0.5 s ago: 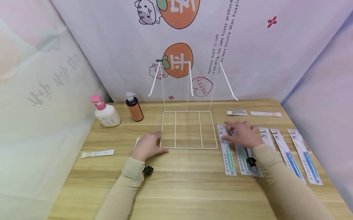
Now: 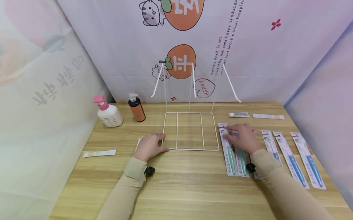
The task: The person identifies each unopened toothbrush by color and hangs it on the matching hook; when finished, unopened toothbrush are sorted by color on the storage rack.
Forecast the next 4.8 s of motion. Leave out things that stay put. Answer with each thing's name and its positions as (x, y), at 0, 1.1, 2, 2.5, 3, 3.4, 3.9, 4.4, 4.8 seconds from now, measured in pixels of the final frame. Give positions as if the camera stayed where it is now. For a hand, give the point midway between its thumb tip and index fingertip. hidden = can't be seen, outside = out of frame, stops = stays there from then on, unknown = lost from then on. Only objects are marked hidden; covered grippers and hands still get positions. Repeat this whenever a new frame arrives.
packaged green toothbrush: (228, 150) (193, 116) (191, 91) (191, 87) stops
right hand: (227, 132) (198, 109) (195, 82) (196, 76) (196, 76) (196, 76) (209, 89) (242, 115) (241, 134)

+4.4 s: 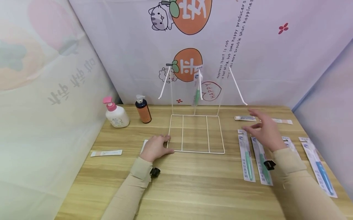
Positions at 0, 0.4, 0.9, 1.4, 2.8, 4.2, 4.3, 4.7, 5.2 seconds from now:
packaged green toothbrush: (247, 155) (247, 155) (247, 157) (248, 155) (199, 125) (197, 95) (197, 95) (199, 93) (198, 91)
right hand: (248, 118) (247, 137) (246, 139) (246, 135) (204, 113) (202, 84) (202, 84) (207, 86) (229, 104)

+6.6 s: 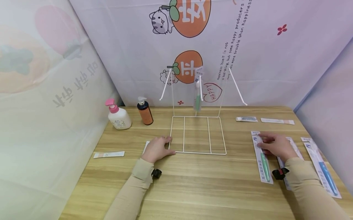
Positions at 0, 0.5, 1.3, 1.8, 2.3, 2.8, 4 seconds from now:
packaged green toothbrush: (262, 157) (262, 156) (244, 136) (217, 124) (202, 123) (198, 111) (197, 98)
right hand: (261, 140) (261, 138) (248, 119) (222, 113) (207, 112) (203, 102) (203, 90)

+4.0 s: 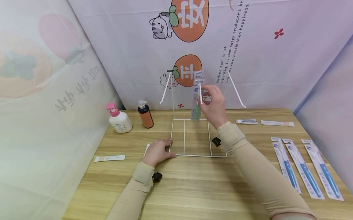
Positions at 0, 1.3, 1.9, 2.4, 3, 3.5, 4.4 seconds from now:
packaged blue toothbrush: (286, 165) (286, 165) (286, 165) (286, 165) (288, 166) (287, 164) (271, 134)
right hand: (203, 93) (252, 111) (284, 130) (283, 141) (282, 146) (280, 143) (267, 116)

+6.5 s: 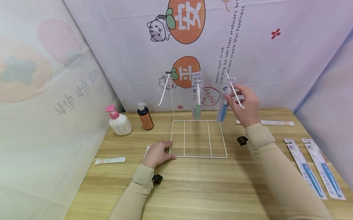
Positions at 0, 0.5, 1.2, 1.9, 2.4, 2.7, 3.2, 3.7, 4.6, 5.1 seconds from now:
packaged blue toothbrush: (306, 169) (306, 169) (306, 169) (306, 169) (306, 169) (306, 169) (306, 169) (304, 168) (302, 165) (278, 143)
right hand: (232, 90) (231, 86) (231, 86) (249, 106) (279, 129) (295, 136) (303, 146) (299, 148) (295, 144) (282, 128)

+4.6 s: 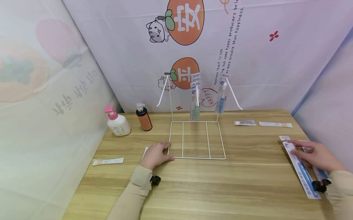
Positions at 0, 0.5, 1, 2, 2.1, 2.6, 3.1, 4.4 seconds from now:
packaged blue toothbrush: (299, 167) (276, 144) (252, 131) (230, 118) (229, 116) (226, 105) (224, 101) (223, 100)
right hand: (293, 145) (280, 129) (260, 120) (238, 110) (237, 107) (233, 96) (231, 92) (239, 98)

